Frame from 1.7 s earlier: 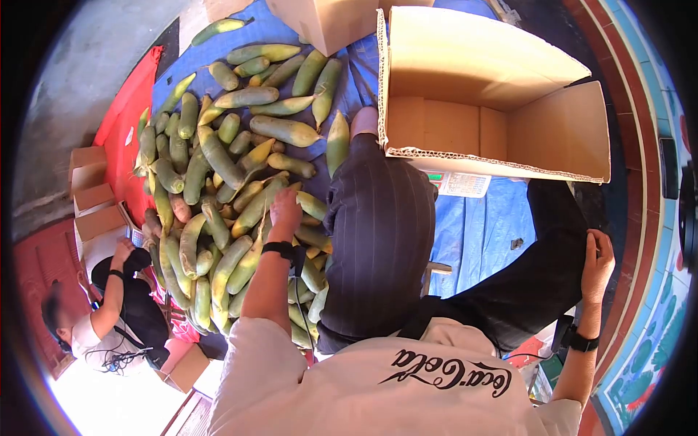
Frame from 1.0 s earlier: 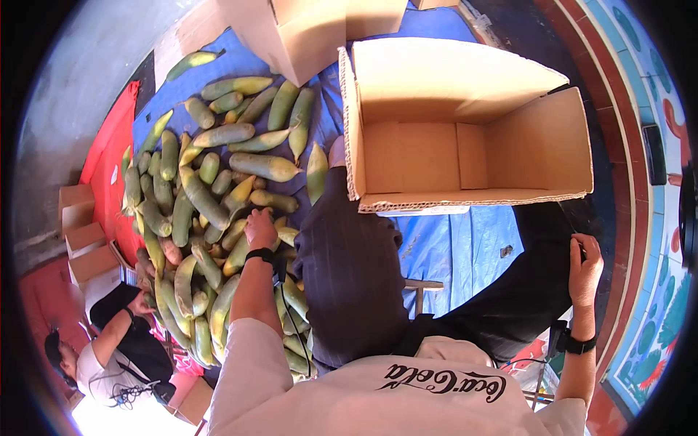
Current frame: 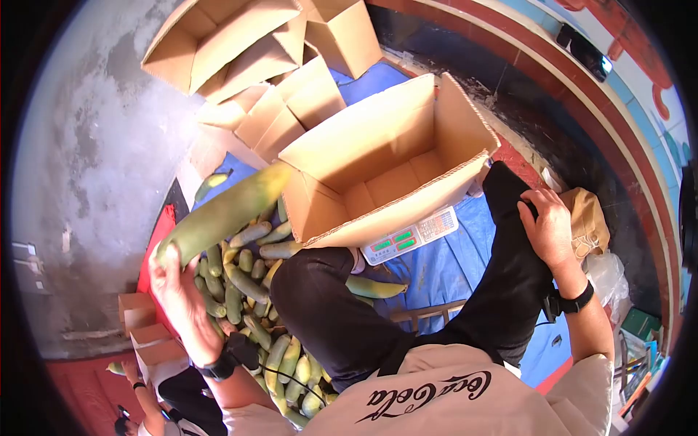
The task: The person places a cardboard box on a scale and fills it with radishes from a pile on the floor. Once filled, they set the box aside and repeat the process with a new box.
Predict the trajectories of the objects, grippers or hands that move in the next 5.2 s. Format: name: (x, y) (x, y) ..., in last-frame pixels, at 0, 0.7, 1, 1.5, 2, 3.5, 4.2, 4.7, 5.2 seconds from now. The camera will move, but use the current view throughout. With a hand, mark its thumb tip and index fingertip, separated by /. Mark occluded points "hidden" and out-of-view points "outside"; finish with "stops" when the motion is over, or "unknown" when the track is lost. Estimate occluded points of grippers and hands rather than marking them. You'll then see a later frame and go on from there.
green radish: (224, 216) (395, 173) (386, 186) (353, 191) stops
green radish: hidden hidden hidden hidden hidden (212, 247) (374, 165) hidden hidden
green radish: hidden hidden hidden hidden (272, 320) hidden hidden hidden (288, 306)
left hand: (168, 249)/(166, 238) (388, 165)/(375, 152) (377, 183)/(371, 170) (350, 162)/(345, 163) (243, 268)/(244, 267) (199, 285)/(207, 280) (359, 158)/(359, 160) (242, 212)/(249, 204) (306, 329)/(288, 323)

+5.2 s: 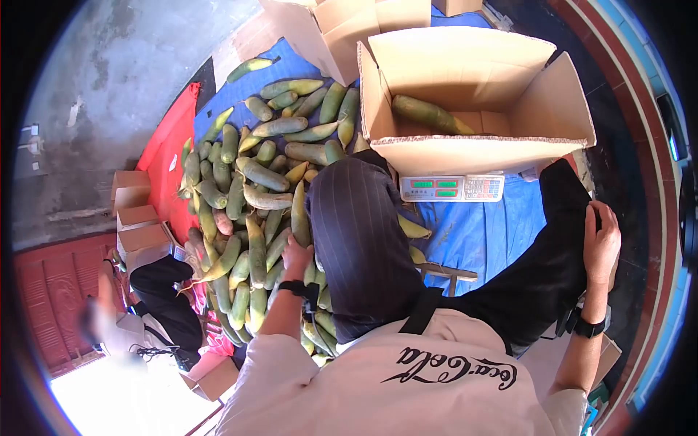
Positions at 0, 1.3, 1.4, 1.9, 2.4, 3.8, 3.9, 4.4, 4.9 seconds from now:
green radish: (300, 215) (482, 119) (470, 129) stops
green radish: hidden hidden hidden hidden (310, 258) (466, 111) stops
left hand: (310, 246)/(292, 234) (442, 92)/(438, 90) (425, 80)/(425, 79) (297, 220)/(292, 219) (311, 241)/(317, 241) (452, 67)/(446, 54) (382, 40)/(380, 35) (302, 253)/(301, 245) (287, 249)/(272, 229)

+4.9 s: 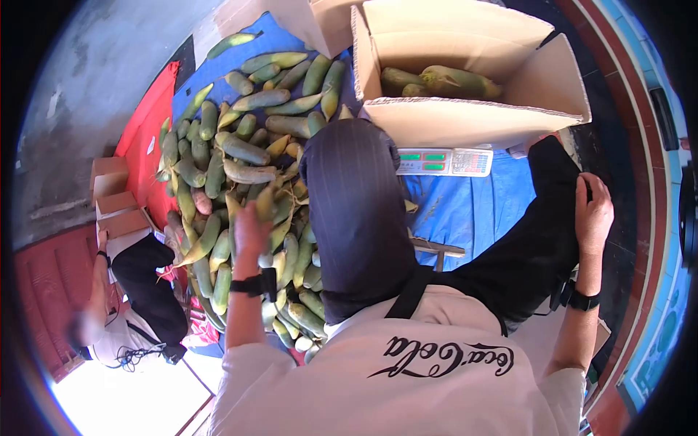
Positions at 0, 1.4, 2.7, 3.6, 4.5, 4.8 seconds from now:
green radish: (262, 209) hidden (441, 96) stops
green radish: hidden hidden hidden (423, 65) (452, 102) (452, 102)
left hand: (269, 225)/(253, 203) (273, 67)/(285, 71) (329, 236)/(310, 222) (441, 80)/(423, 55) (252, 240)/(235, 229) (237, 231)/(239, 236)

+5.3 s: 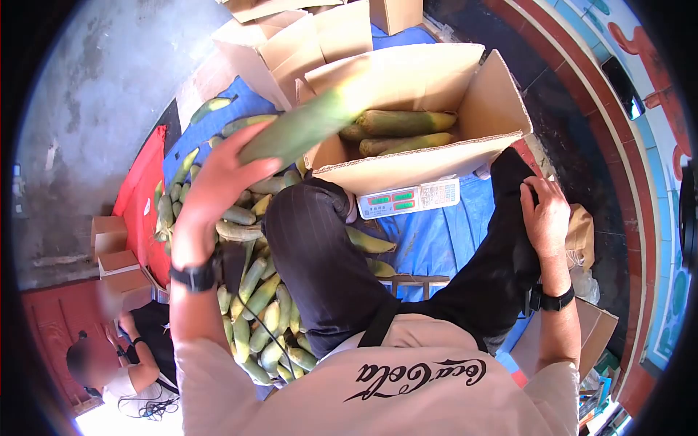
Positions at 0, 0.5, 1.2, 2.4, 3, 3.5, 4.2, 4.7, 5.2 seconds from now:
green radish: (305, 122) (415, 122) stops
large green radish: hidden hidden hidden hidden hidden (272, 260) (267, 267) (266, 149) (411, 140)
left hand: (275, 161)/(273, 126) (306, 124)/(308, 100) (279, 296)/(269, 287) (272, 277)/(260, 267) (267, 269)/(263, 266) (276, 271)/(267, 272) (256, 272)/(258, 277) (232, 175)/(237, 161) (300, 106)/(296, 93)

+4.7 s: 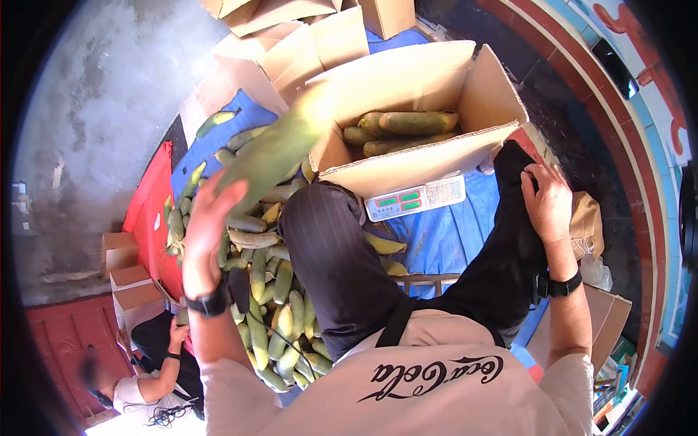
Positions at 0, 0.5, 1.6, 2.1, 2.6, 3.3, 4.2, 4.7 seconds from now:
large green radish: (273, 155) (412, 140) stops
green radish: hidden hidden hidden (394, 252) (382, 263) hidden (407, 102) (407, 102)
left hand: (241, 179)/(245, 167) (302, 111)/(298, 99) (245, 181)/(245, 176) (365, 231)/(361, 221) (368, 267)/(362, 251) (259, 266)/(254, 266) (337, 92)/(333, 87) (277, 219)/(278, 215)
right hand: (527, 175)/(532, 173) (535, 176)/(538, 173) (525, 173)/(530, 169) (539, 177)/(544, 173) (538, 175)/(540, 169) (535, 175)/(539, 172) (541, 181)/(547, 178) (535, 177)/(540, 174)

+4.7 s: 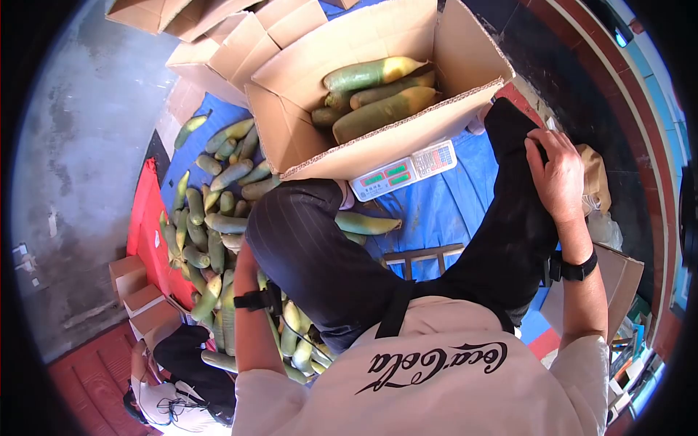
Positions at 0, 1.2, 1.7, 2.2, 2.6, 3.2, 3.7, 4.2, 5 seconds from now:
green radish: (366, 223) (366, 223) (366, 223) (368, 219) (364, 242) (224, 185) (388, 82) stops
left hand: (256, 224)/(257, 219) (302, 256)/(303, 251) (304, 275)/(303, 269) (306, 280)/(305, 273) (299, 284)/(297, 275) (216, 247)/(209, 218) (292, 97)/(286, 77) (278, 222)/(261, 195) (269, 218)/(259, 199)
right hand: (530, 144)/(536, 139) (520, 130)/(522, 124) (522, 129)/(524, 123) (524, 130)/(527, 124) (518, 134)/(523, 129) (520, 139)/(528, 137) (531, 146)/(538, 144) (530, 145)/(536, 145) (525, 142)/(531, 141)

